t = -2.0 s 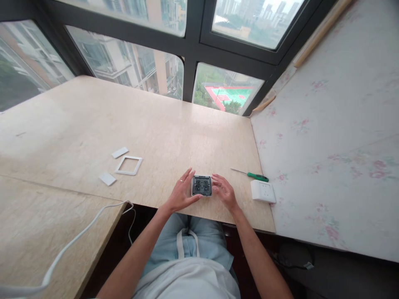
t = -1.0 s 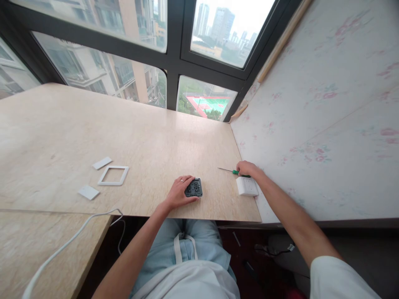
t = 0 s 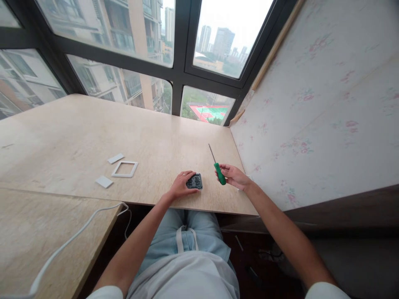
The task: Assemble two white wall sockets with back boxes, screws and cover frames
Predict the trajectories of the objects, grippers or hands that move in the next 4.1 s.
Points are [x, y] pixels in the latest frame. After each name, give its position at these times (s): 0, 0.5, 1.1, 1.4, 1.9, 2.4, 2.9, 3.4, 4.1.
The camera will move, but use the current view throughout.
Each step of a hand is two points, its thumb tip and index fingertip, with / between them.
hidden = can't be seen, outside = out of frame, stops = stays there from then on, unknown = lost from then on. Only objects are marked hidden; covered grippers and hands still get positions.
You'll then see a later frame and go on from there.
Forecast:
green-handled screwdriver: [218, 169] [221, 175] [225, 170] [231, 166] [220, 163] [210, 162] [208, 162] [203, 165] [202, 163]
right hand: [221, 171]/[218, 166] [223, 176]/[219, 172] [226, 176]/[225, 170] [231, 171]/[234, 161] [223, 167]/[226, 157] [214, 167]/[216, 158] [212, 168]/[214, 158] [202, 174]/[208, 162] [213, 168]/[210, 156]

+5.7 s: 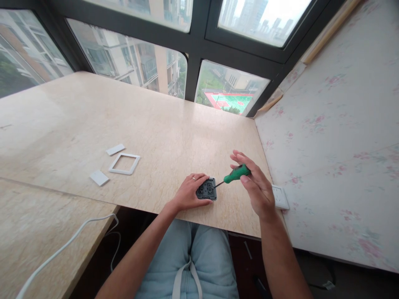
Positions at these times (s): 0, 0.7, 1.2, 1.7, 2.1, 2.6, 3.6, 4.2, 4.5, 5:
right hand: [242, 176]/[238, 158] [238, 180]/[237, 162] [239, 182]/[235, 166] [237, 180]/[229, 164] [231, 180]/[232, 167] [231, 178]/[232, 164] [239, 180]/[232, 164] [236, 181]/[227, 165] [230, 177]/[229, 163] [228, 177]/[228, 163]

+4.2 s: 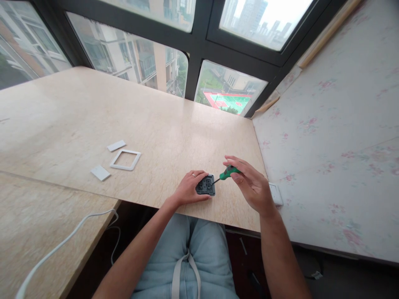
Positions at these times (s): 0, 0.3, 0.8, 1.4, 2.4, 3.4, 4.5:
green-handled screwdriver: [227, 174] [231, 174] [231, 173] [230, 173] [231, 172] [230, 174] [243, 177]
left hand: [211, 198]/[211, 175] [210, 198]/[210, 175] [210, 198]/[210, 175] [210, 198]/[210, 175] [211, 198]/[211, 175] [211, 198]/[211, 175] [210, 196]/[206, 167]
right hand: [234, 176]/[227, 161] [229, 172]/[228, 159] [227, 172]/[228, 159] [224, 171]/[227, 163] [234, 165]/[231, 162] [232, 173]/[229, 150] [246, 173]/[250, 159]

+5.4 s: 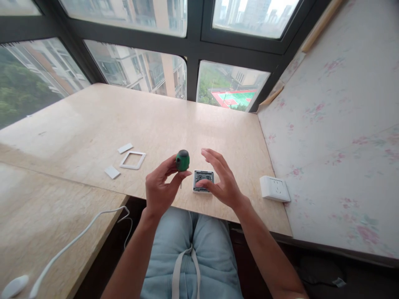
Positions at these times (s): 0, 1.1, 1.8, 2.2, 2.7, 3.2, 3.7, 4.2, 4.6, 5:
green-handled screwdriver: [182, 164] [181, 161] [183, 162] [181, 162] [182, 161] [196, 160] [196, 155] [201, 157] stops
left hand: [189, 171]/[180, 156] [188, 163]/[180, 156] [190, 164]/[182, 157] [187, 164]/[179, 156] [189, 164]/[181, 156] [203, 167]/[194, 155] [199, 158]/[195, 149] [195, 146]/[207, 152] [197, 142]/[204, 151] [198, 145]/[198, 148]
right hand: [195, 187]/[200, 151] [196, 191]/[195, 171] stops

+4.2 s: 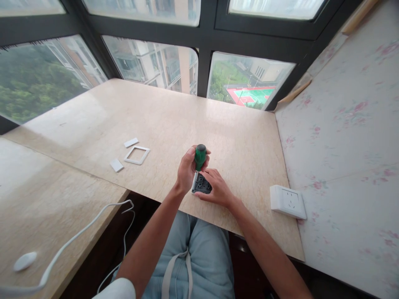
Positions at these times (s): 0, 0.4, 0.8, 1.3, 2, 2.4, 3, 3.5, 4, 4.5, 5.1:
green-handled screwdriver: [199, 159] [199, 159] [198, 161] [199, 161] [195, 166] [195, 162] [194, 160] [195, 161] [197, 159] [189, 159] [191, 158]
left hand: [193, 147]/[207, 154] [195, 143]/[204, 153] [195, 146]/[197, 150] [196, 145]/[206, 150] [190, 145]/[199, 152] [209, 162]/[195, 152] [203, 156]/[196, 151] [190, 143]/[204, 148] [200, 158]/[207, 146] [209, 157]/[193, 147] [206, 155]/[195, 146]

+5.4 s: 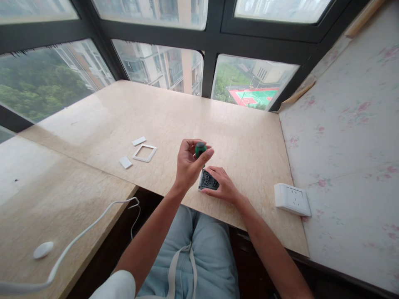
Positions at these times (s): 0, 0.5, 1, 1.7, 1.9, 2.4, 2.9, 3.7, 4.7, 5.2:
green-handled screwdriver: [201, 153] [208, 156] [203, 157] [207, 157] [208, 159] [207, 156] [213, 157] [204, 154] [210, 157] [200, 145]
left hand: [213, 151]/[200, 145] [209, 147]/[210, 142] [204, 145]/[212, 141] [210, 148]/[216, 144] [209, 146]/[217, 146] [214, 149]/[211, 142] [217, 149]/[219, 146] [200, 132]/[214, 149] [218, 139]/[214, 161] [194, 118]/[207, 137]

